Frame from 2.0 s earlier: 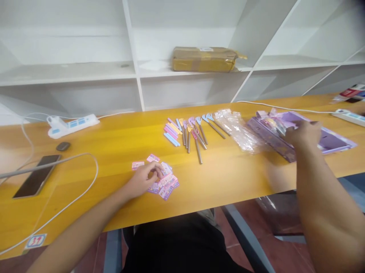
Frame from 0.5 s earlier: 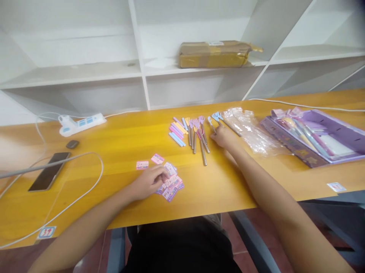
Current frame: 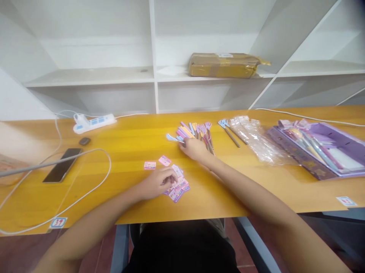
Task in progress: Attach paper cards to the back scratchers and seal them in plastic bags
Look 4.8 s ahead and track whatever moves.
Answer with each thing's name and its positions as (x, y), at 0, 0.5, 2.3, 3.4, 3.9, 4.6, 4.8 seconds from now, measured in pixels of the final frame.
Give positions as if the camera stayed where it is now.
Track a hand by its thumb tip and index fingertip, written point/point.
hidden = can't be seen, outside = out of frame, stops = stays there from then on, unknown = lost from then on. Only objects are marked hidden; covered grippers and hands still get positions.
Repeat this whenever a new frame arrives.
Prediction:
blue telescopic back scratcher: (181, 142) (183, 143) (198, 157) (195, 156) (194, 157) (192, 154) (186, 160)
light blue handle sleeve: hidden hidden (176, 159) (175, 158) (176, 160) (170, 158) (168, 165)
right hand: (181, 144)/(185, 145) (182, 145)/(188, 144) (178, 161)/(179, 165) (177, 161)/(178, 165) (178, 162)/(177, 166) (174, 161)/(172, 164) (171, 167)/(173, 172)

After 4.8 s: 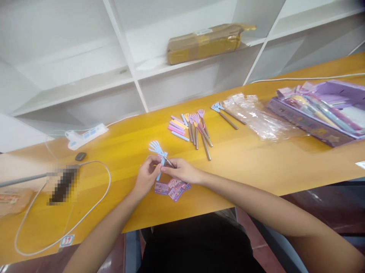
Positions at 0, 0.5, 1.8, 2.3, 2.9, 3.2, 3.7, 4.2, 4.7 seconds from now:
blue telescopic back scratcher: (169, 162) (179, 155) (182, 147) (180, 149) (181, 150) (181, 151) (178, 154) (175, 160) (176, 168)
light blue handle sleeve: (161, 167) (159, 160) (160, 164) (159, 165) (160, 165) (160, 167) (158, 169) (156, 171) (162, 177)
left hand: (163, 164)/(161, 163) (159, 162)/(162, 161) (161, 165)/(164, 167) (160, 166)/(163, 163) (161, 166)/(165, 165) (163, 167)/(165, 166) (151, 165)/(155, 167) (149, 164)/(153, 167) (153, 172)/(158, 176)
right hand: (160, 169)/(166, 173) (173, 150)/(169, 162) (193, 132)/(183, 142) (190, 133)/(180, 144) (198, 125)/(182, 129) (204, 119)/(186, 129) (197, 128)/(182, 139) (193, 137)/(176, 150) (189, 149)/(178, 165)

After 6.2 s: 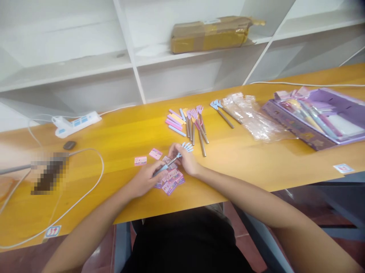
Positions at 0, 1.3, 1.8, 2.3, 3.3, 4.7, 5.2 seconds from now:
blue telescopic back scratcher: (173, 161) (300, 157) (293, 152) (231, 136) (166, 170) (270, 159) (262, 146)
light blue handle sleeve: (161, 170) (174, 187) (168, 188) (162, 184) (161, 178) (166, 186) (161, 171)
left hand: (168, 171)/(166, 172) (178, 189)/(182, 190) (175, 198)/(167, 198) (167, 195)/(160, 197) (166, 182)/(161, 186) (167, 191)/(168, 198) (165, 175)/(162, 174)

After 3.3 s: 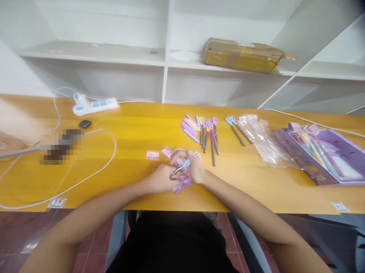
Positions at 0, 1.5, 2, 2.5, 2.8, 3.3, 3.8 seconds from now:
blue telescopic back scratcher: (182, 167) (289, 178) (280, 165) (257, 143) (180, 163) (178, 161) (179, 160)
light blue handle sleeve: (173, 174) (177, 183) (172, 167) (169, 168) (168, 169) (168, 167) (168, 166)
left hand: (177, 179)/(173, 181) (177, 187)/(178, 194) (176, 172)/(172, 171) (173, 170)/(172, 172) (171, 171)/(169, 177) (169, 169)/(166, 173) (168, 169)/(165, 172)

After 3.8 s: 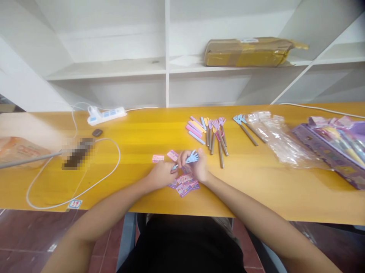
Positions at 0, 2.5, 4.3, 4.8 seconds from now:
blue telescopic back scratcher: (183, 163) (268, 124) (175, 150) (176, 149)
light blue handle sleeve: (173, 169) (173, 168) (170, 159) (170, 157)
left hand: (173, 172)/(170, 175) (174, 173)/(169, 174) (176, 163)/(173, 163) (176, 158)/(172, 151)
right hand: (201, 146)/(183, 166) (356, 65)/(331, 85) (227, 123)/(222, 121) (276, 138)/(290, 136)

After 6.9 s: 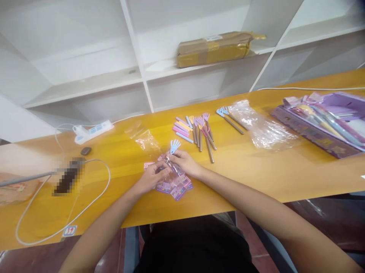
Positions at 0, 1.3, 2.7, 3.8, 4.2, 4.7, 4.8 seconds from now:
blue telescopic back scratcher: (168, 158) (171, 163) (174, 163) (173, 164) (173, 165) (150, 151) (151, 151)
light blue handle sleeve: (160, 167) hidden hidden hidden hidden (162, 154) (163, 155)
clear plastic bag: (155, 152) (119, 145) (119, 145) (125, 145) (132, 146) (115, 142) (116, 142)
left hand: (171, 169)/(168, 172) (152, 151)/(151, 154) (148, 150)/(146, 153) (152, 152)/(151, 154) (159, 157)/(159, 156) (137, 146)/(136, 148) (136, 145)/(135, 147)
right hand: (167, 154)/(165, 158) (166, 162)/(163, 156) (169, 158)/(165, 156) (170, 158)/(164, 156) (169, 161)/(164, 152) (171, 156)/(167, 150) (172, 154)/(166, 151)

